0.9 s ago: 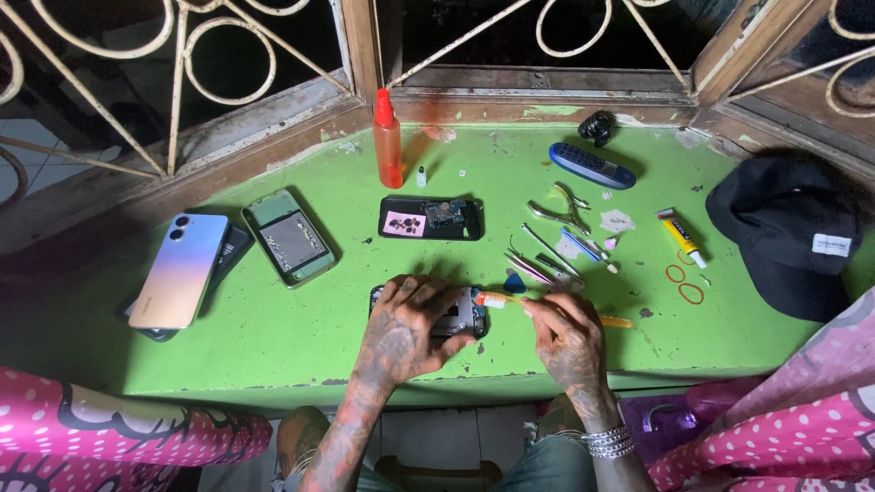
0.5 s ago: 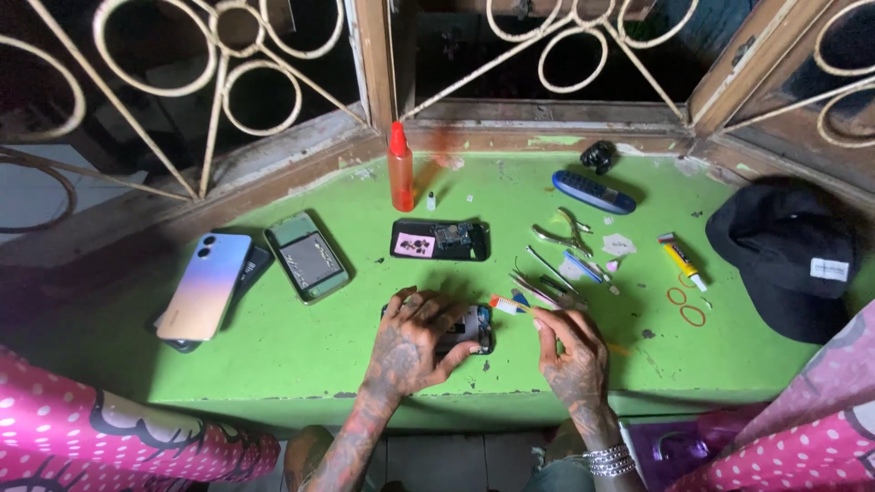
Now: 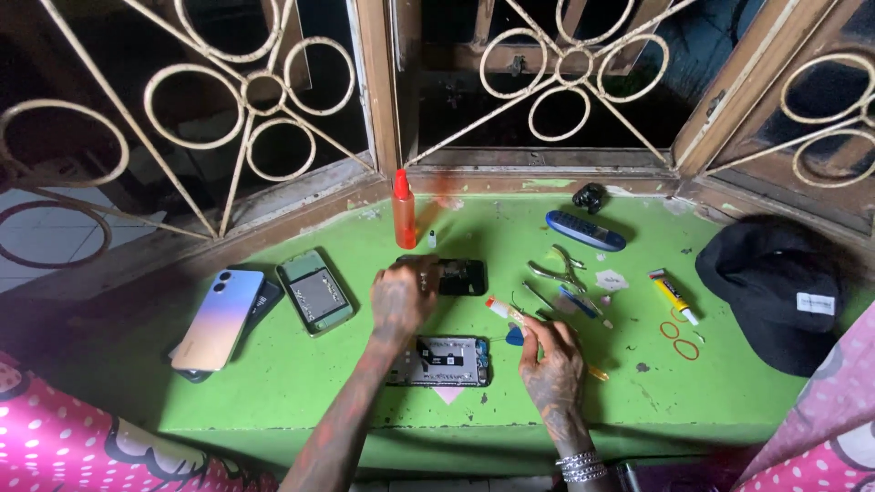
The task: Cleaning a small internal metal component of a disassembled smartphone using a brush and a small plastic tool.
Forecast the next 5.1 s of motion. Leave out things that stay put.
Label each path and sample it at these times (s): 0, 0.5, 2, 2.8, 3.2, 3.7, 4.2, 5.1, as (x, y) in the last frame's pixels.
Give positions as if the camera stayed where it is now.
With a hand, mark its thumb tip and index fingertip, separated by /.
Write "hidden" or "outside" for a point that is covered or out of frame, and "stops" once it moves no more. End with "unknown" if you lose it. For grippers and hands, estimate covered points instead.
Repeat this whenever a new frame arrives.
orange toothbrush: (544, 338) (540, 334) (484, 320) (486, 327) (510, 319) (507, 322) (508, 322) (497, 309)
small clear plastic dropper bottle: (432, 239) hidden (444, 310) (448, 313) (438, 296) (439, 300) (440, 301) (446, 292)
left hand: (430, 277)/(435, 262) (430, 237)/(414, 246) (451, 319)/(452, 309) (450, 322)/(453, 309) (439, 308)/(439, 296) (440, 307)/(444, 297) (442, 310)/(445, 297) (447, 304)/(448, 287)
right hand: (528, 336)/(526, 320) (527, 331)/(527, 317) (455, 313)/(462, 305) (463, 309)/(462, 302) (494, 301)/(493, 297) (487, 306)/(487, 300) (489, 309)/(484, 303) (473, 295)/(470, 291)

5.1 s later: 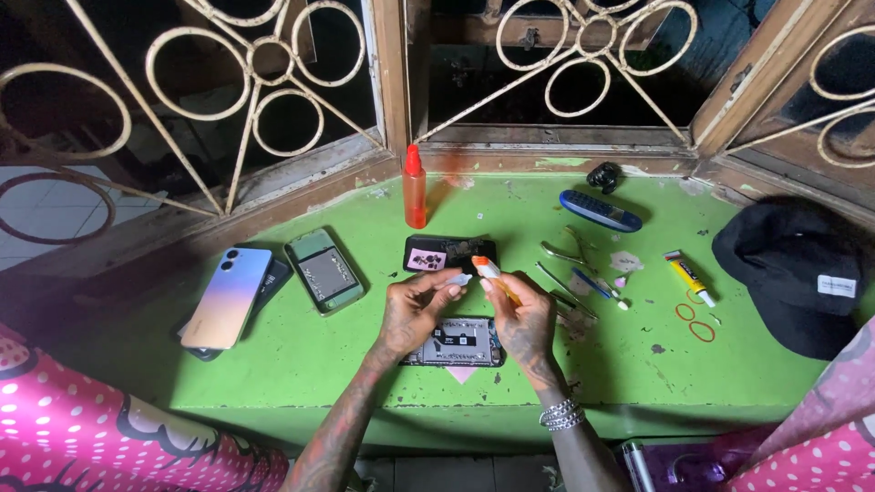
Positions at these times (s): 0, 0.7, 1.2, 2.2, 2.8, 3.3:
orange toothbrush: (513, 297) (503, 295) (488, 296) (491, 287) (553, 337) (549, 339)
small clear plastic dropper bottle: (461, 279) (461, 284) (452, 287) (452, 285) (460, 241) hidden
left hand: (461, 290)/(462, 273) (465, 293)/(467, 275) (465, 296)/(461, 278) (465, 294)/(460, 279) (453, 253)/(459, 234) (450, 241)/(454, 217)
right hand: (488, 282)/(485, 277) (473, 281)/(470, 281) (467, 283)/(467, 292) (454, 274)/(466, 282) (536, 328)/(539, 312) (534, 337)/(531, 315)

